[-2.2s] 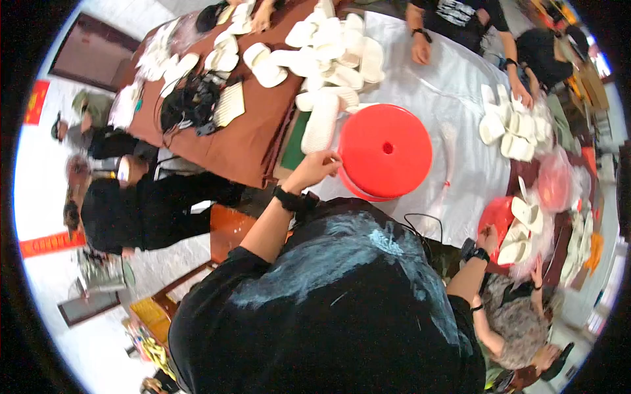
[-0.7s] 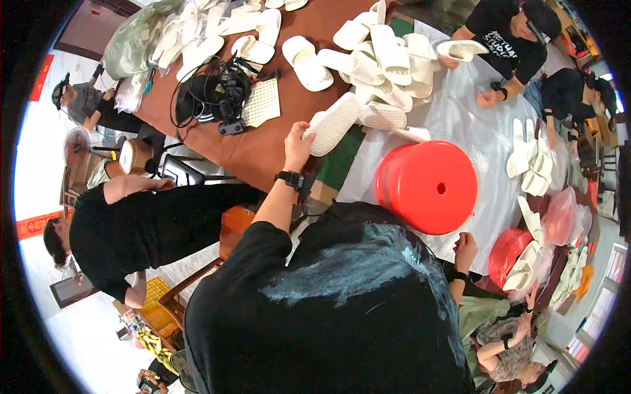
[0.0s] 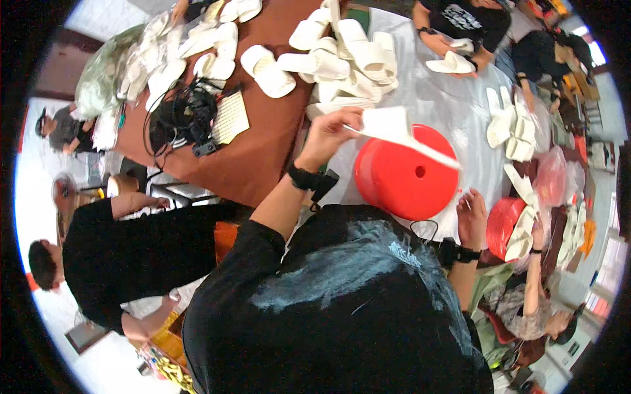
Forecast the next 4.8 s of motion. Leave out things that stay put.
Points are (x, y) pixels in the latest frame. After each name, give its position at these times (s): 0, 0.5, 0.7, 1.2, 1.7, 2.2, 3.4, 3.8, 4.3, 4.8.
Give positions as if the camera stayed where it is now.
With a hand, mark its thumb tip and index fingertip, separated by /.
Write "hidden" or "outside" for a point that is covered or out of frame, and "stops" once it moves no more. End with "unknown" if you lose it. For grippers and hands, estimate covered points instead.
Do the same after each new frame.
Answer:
white slipper: (402, 135) (434, 180) (438, 181) (443, 176) (450, 176) (451, 182) (478, 209) stops
white slipper: hidden hidden (328, 109) (336, 111) (376, 117) (365, 159) (424, 211) (437, 199) (413, 165) (411, 159)
white slipper: (390, 119) (390, 119) (390, 119) (390, 119) (390, 119) (380, 123) (445, 172) (450, 173) (437, 165) (431, 163)
left hand: (358, 138)/(357, 131) (385, 115)/(389, 106) (377, 112)/(382, 97) (394, 127)/(382, 115) (368, 102)/(360, 106) (347, 147)/(348, 139) (394, 154)/(414, 151) (413, 162)/(426, 154) (406, 139)/(413, 130) (373, 174)/(379, 153)
right hand: (477, 197)/(471, 191) (447, 213)/(442, 209) (442, 219)/(439, 212) (439, 224)/(432, 219) (451, 216)/(444, 213) (447, 214)/(438, 213) (467, 219)/(463, 217) (465, 224)/(462, 223) (481, 196)/(478, 193) (456, 146)/(451, 139)

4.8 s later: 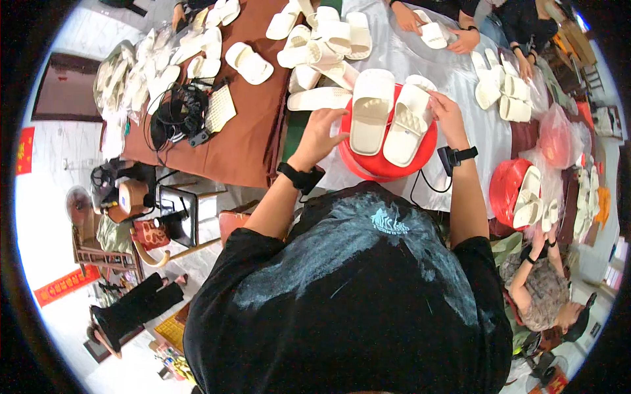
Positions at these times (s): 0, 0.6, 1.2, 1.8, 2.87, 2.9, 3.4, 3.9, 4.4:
left hand: (346, 136)/(346, 113) (380, 144)/(382, 137) (372, 143)/(370, 158) (365, 147)/(364, 162) (366, 143)/(368, 157) (366, 143)/(368, 156) (369, 134)/(373, 147) (352, 86)/(348, 88) (392, 64)/(387, 61)
right hand: (431, 100)/(426, 95) (421, 143)/(424, 141) (384, 186)/(392, 182) (375, 187)/(380, 182) (400, 180)/(405, 181) (400, 181)/(406, 182) (402, 170)/(405, 170) (403, 140)/(406, 138) (405, 137)/(406, 137)

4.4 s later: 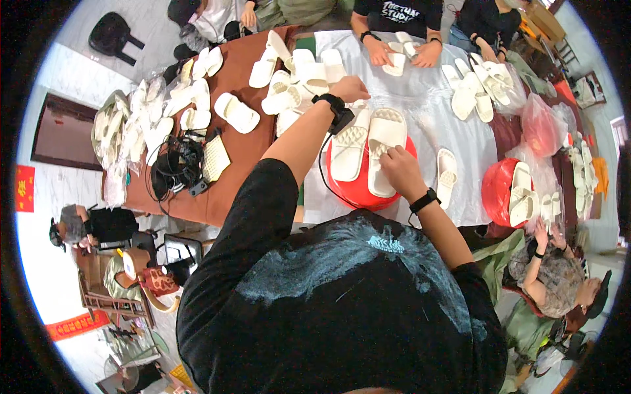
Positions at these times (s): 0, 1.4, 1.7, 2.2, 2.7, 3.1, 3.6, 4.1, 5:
left hand: (367, 96)/(362, 94) (398, 108)/(395, 108) (387, 96)/(384, 96) (367, 103)/(369, 101) (369, 108)/(369, 106) (367, 108)/(364, 108) stops
right hand: (387, 164)/(388, 163) (386, 163)/(387, 160) (385, 159)/(384, 152) (381, 106)/(378, 102) (379, 110)/(379, 111) stops

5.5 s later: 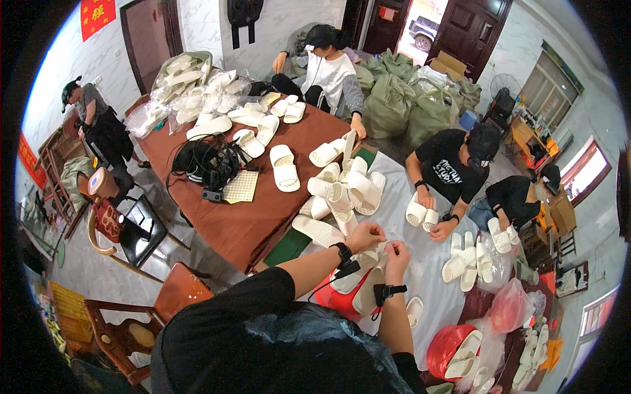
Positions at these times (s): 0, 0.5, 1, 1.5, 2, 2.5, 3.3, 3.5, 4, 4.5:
white slipper: (350, 277) (350, 277) (350, 277) (350, 277) (350, 277) (350, 277) (350, 277) (350, 277) (361, 261) (397, 267)
white slipper: (368, 290) (368, 290) (368, 290) (368, 290) (368, 290) (368, 290) (368, 290) (368, 290) (371, 278) (387, 288)
left hand: (385, 239)/(382, 238) (386, 240)/(383, 240) (386, 244)/(383, 243) (385, 242)/(382, 242) (384, 239)/(382, 240) (383, 240)/(380, 241) (378, 238)/(375, 238) (374, 232)/(372, 231) (309, 113)/(306, 124) (307, 168)/(312, 174)
right hand: (389, 245)/(388, 246) (390, 246)/(389, 247) (390, 245)/(390, 246) (389, 245)/(389, 246) (390, 245)/(390, 246) (388, 246)/(388, 247) (384, 246)/(384, 246) (387, 248)/(389, 243) (354, 274)/(369, 250) (400, 267)/(411, 256)

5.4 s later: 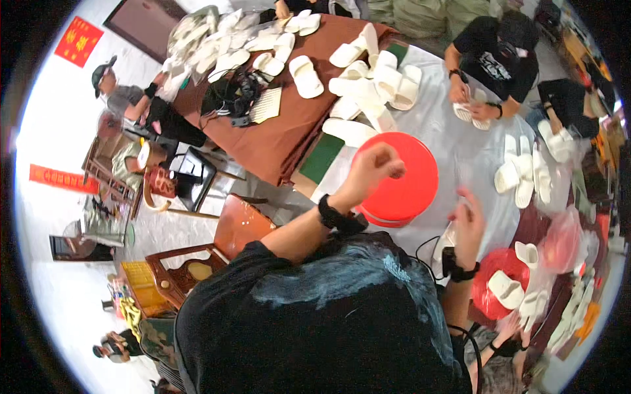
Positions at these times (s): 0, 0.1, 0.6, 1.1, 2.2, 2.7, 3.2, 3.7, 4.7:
white slipper: (305, 74) (305, 74) (305, 74) (305, 74) (274, 90) (327, 110) (358, 145) (375, 164) (382, 161)
white slipper: (311, 87) (311, 87) (311, 87) (311, 87) (317, 99) (376, 136) (424, 186) (420, 178) (407, 183)
left hand: (396, 160)/(394, 164) (396, 170)/(395, 172) (341, 144)/(342, 144) (300, 84)/(290, 85) (289, 100)/(289, 99) (340, 129)/(340, 125) (349, 144)/(351, 140) (368, 158)/(367, 151) (370, 156)/(370, 149)
right hand: (464, 210)/(467, 195) (417, 189)/(417, 173) (386, 181)/(387, 184) (409, 183)/(405, 187) (400, 161)/(398, 164) (384, 151)/(382, 154) (462, 168)/(460, 175) (438, 148)/(440, 152) (453, 169)/(454, 166)

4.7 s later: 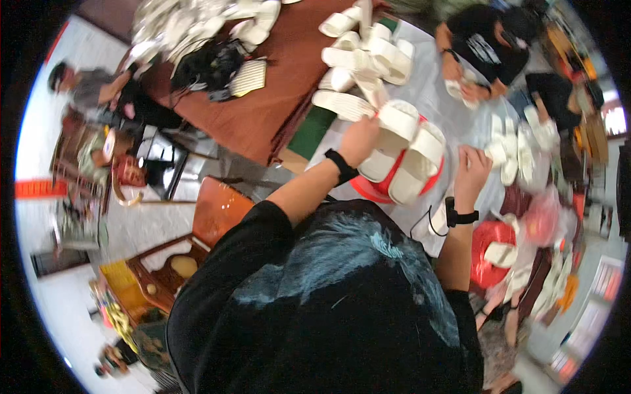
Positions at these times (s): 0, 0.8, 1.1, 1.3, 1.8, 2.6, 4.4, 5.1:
white slipper: (388, 139) (401, 143) stops
left hand: (374, 134)/(374, 126) (357, 142)/(359, 138) (355, 146)/(358, 141) (356, 149)/(359, 143) (382, 198)/(408, 182) (382, 167)/(391, 158) (434, 123)/(440, 128) (437, 131)/(435, 129)
right hand: (464, 152)/(464, 150) (395, 238)/(395, 229) (389, 238)/(390, 228) (386, 236)/(387, 227) (378, 227)/(382, 222) (409, 193)/(410, 194) (400, 163)/(401, 161) (401, 166)/(401, 164)

